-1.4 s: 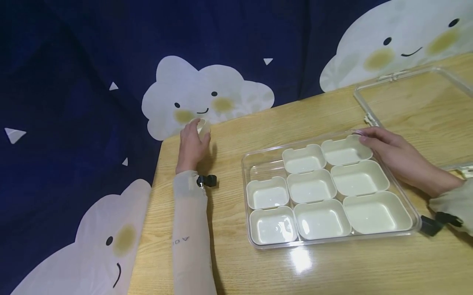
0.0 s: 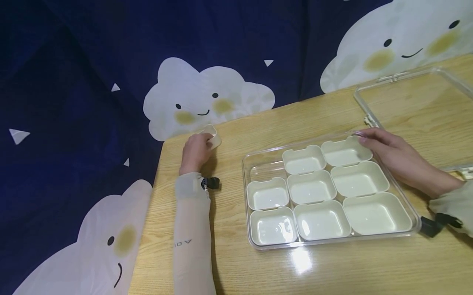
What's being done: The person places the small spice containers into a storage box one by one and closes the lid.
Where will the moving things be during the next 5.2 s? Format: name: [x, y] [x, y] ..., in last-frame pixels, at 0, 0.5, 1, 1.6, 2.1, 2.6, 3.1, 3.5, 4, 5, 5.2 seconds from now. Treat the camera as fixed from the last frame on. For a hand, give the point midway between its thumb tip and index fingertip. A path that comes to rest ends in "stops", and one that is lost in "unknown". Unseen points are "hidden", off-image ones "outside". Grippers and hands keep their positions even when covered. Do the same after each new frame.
small cream spice container: [208, 138] [212, 136] [219, 129] [232, 128] [241, 133] [251, 137] [260, 147] [263, 152] [266, 158] [267, 163] [267, 163]
left hand: [213, 141] [218, 137] [225, 132] [238, 135] [248, 141] [257, 148] [265, 155] [264, 162] [262, 171] [274, 178] [275, 179]

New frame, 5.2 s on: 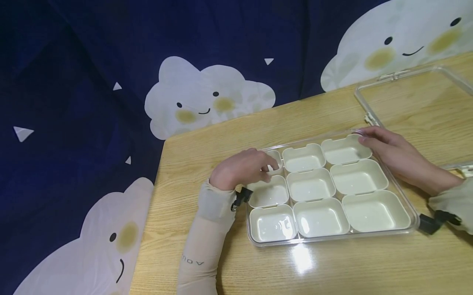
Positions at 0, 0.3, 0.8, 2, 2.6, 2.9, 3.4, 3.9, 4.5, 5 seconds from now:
left hand: [275, 177] [274, 179] [274, 181] [279, 177] [280, 163] [277, 158] [263, 133] [256, 134] [260, 158] [260, 150]

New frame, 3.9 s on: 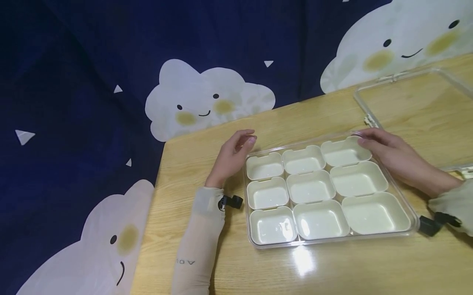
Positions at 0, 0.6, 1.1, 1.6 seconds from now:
left hand: [256, 135] [260, 159] [260, 152] [261, 152]

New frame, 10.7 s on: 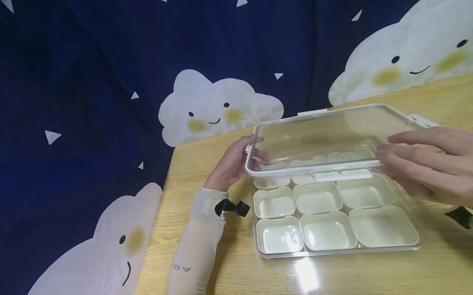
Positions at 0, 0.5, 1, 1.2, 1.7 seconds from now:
clear lid with white rim and latches: [336, 141] [330, 141] [328, 151] [331, 151] [328, 156]
left hand: [263, 138] [256, 141] [261, 143] [262, 143] [259, 148]

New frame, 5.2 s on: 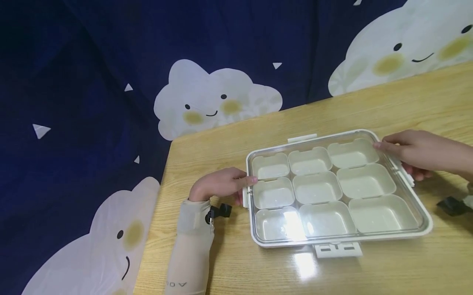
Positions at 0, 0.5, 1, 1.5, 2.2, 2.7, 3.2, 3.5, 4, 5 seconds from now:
right hand: [375, 149] [386, 154] [385, 160] [389, 163] [393, 169] [396, 170] [395, 169] [396, 169] [393, 170] [392, 170]

